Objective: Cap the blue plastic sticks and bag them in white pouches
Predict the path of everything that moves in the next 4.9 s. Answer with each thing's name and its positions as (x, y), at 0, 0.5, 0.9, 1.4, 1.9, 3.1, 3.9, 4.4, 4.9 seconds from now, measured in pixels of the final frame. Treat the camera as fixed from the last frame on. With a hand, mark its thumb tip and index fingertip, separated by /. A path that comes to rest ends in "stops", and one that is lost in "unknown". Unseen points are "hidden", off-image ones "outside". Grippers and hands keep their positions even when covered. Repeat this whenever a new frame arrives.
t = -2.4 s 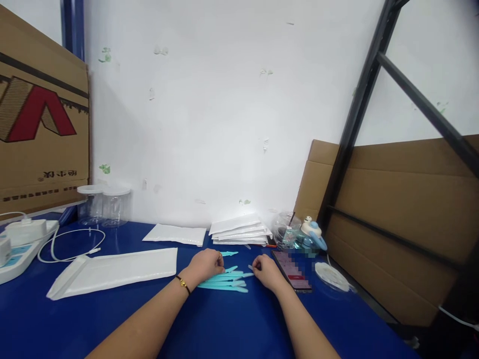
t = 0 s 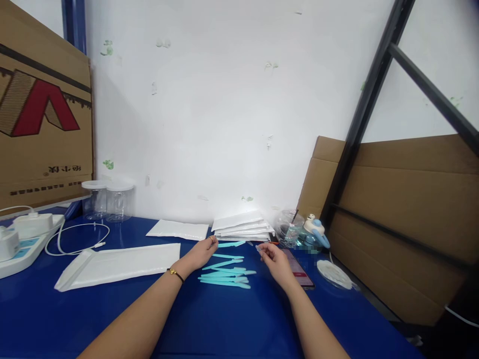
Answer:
bunch of blue plastic sticks: (227, 277) (227, 277) (227, 277) (227, 277) (227, 277) (227, 277) (229, 269) (236, 265) (264, 255)
blue plastic stick: (226, 244) (229, 249) (231, 244) (232, 246) (226, 256) (225, 255) hidden hidden hidden
left hand: (219, 244)/(217, 250) (224, 243)/(215, 253) (223, 242)/(218, 250) (224, 244)/(219, 251) (218, 255)/(222, 251) (208, 252)/(214, 257) (169, 267)/(170, 245) (181, 275)/(183, 252) (174, 270)/(182, 260)
right hand: (260, 251)/(258, 249) (257, 249)/(255, 248) (258, 247)/(256, 247) (255, 249)/(253, 249) (261, 254)/(256, 252) (240, 257)/(237, 255) (240, 277)/(234, 274) (244, 277)/(240, 267) (256, 256)/(255, 257)

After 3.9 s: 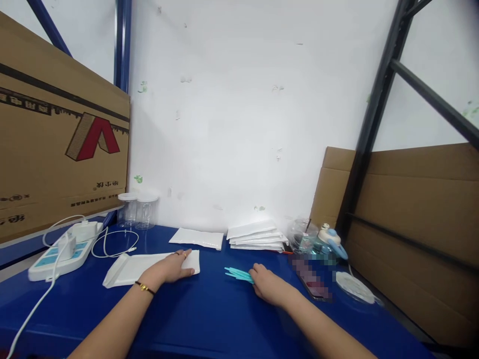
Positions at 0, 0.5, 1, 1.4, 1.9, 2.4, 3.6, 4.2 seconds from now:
white padded pouch: (151, 267) (153, 268) (153, 265) (188, 261) (203, 292) (206, 293) (227, 277) (218, 274)
bunch of blue plastic sticks: (245, 276) (252, 273) (279, 263) (292, 269) (290, 299) (277, 292) (262, 243) (236, 245)
left hand: (192, 271)/(191, 251) (202, 279)/(203, 258) (196, 274)/(202, 265) (180, 282)/(193, 280) (215, 298)/(200, 261) (223, 317)/(227, 261) (236, 290)/(240, 242) (230, 273)/(223, 231)
right hand: (257, 284)/(250, 281) (260, 285)/(256, 275) (271, 264)/(271, 264) (280, 276)/(279, 275) (290, 305)/(287, 311) (294, 295)/(286, 293) (267, 225)/(272, 229) (231, 232)/(235, 235)

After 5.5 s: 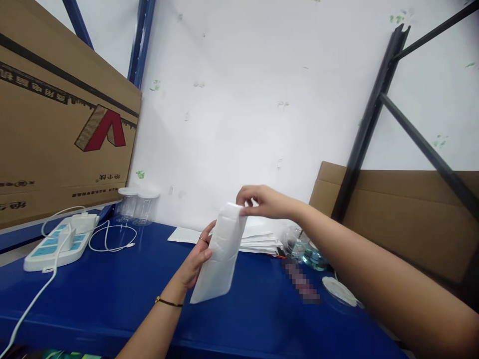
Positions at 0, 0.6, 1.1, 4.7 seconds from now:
white padded pouch: (222, 254) (223, 246) (199, 236) hidden
stack of white pouches: (260, 239) (260, 239) (251, 237) (232, 221)
left hand: (212, 249)/(216, 225) (221, 238)/(221, 232) (187, 234)/(182, 227) unknown
right hand: (241, 216)/(241, 213) (231, 229)/(239, 231) (261, 217)/(261, 220) (271, 256)/(266, 243)

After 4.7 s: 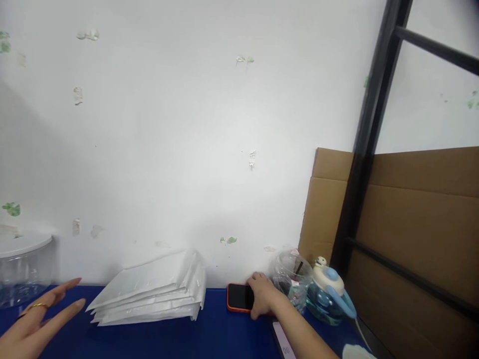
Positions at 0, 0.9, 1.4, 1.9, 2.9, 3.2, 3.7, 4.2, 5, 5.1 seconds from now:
white padded pouch: hidden hidden outside outside outside (89, 339) (53, 321) outside outside outside
right hand: (255, 321)/(248, 289) (242, 335)/(236, 292) outside outside outside outside outside (254, 354)/(249, 308) outside outside

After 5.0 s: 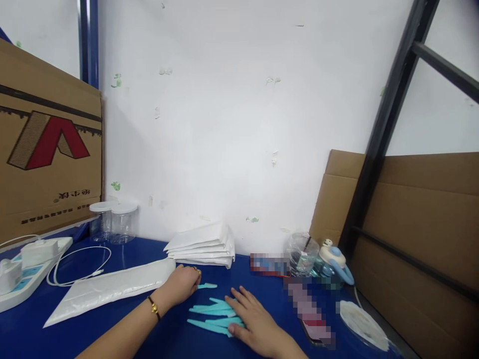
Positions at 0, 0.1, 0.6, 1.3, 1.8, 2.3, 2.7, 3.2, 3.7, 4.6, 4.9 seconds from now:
bunch of blue plastic sticks: (218, 317) (209, 323) (213, 317) stops
blue plastic stick: (202, 286) (209, 287) (222, 289) (209, 270) (209, 270) (209, 270) (209, 270) (209, 270) (209, 270) hidden hidden
blue plastic stick: hidden hidden (216, 312) (219, 305) (210, 285) (208, 285) hidden hidden hidden hidden hidden
blue plastic stick: hidden hidden hidden hidden (218, 313) (218, 313) (220, 314) (207, 287) hidden hidden hidden
blue plastic stick: hidden hidden hidden hidden hidden hidden hidden (204, 324) (215, 311) (215, 294) (208, 291)
left hand: (194, 285)/(197, 287) (202, 287)/(205, 288) (214, 291)/(218, 295) (217, 307)/(215, 306) (212, 298)/(214, 289) (208, 287)/(205, 290) (210, 317)/(211, 313) (199, 289)/(201, 285) (210, 316)/(209, 313) (210, 294)/(208, 294) (211, 301)/(210, 291)
right hand: (230, 332)/(225, 299) (223, 336)/(217, 306) (233, 296)/(230, 295) (230, 309)/(231, 304) (241, 301)/(242, 297) (247, 296)/(248, 294) (237, 321)/(237, 312) (247, 292)/(250, 295) (227, 315)/(232, 314) (238, 298)/(240, 305) (241, 315)/(243, 311)

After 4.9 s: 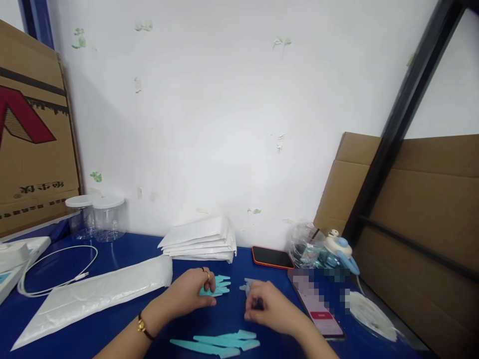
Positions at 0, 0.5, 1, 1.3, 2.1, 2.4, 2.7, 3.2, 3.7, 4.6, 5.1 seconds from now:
blue plastic stick: (227, 336) (225, 304) (211, 292) hidden hidden hidden hidden hidden hidden hidden hidden
blue plastic stick: (222, 342) (222, 342) (221, 337) (220, 296) (214, 292) hidden hidden hidden hidden hidden hidden
blue plastic stick: (204, 348) (204, 348) (204, 348) (204, 348) (217, 311) (211, 300) (213, 290) (216, 295) (218, 301) (209, 344) (209, 344)
clear plastic cap: hidden hidden hidden hidden hidden (249, 297) (247, 292) (244, 284) (236, 296) hidden hidden
left hand: (213, 303)/(212, 292) (213, 301)/(212, 306) (219, 332)/(219, 319) (211, 298)/(210, 301) (211, 318)/(208, 317) (220, 298)/(215, 302) (221, 289)/(221, 302) (224, 294)/(230, 309) (227, 304)/(231, 320) (210, 295)/(212, 291) (212, 290)/(212, 291)
right hand: (247, 317)/(249, 311) (247, 306)/(246, 306) (248, 350)/(248, 335) (252, 305)/(253, 303) (250, 317)/(253, 317) (251, 306)/(250, 298) (245, 306)/(241, 309) (250, 282)/(247, 285) (241, 295)/(239, 299) (253, 302)/(245, 301) (251, 297)/(240, 292)

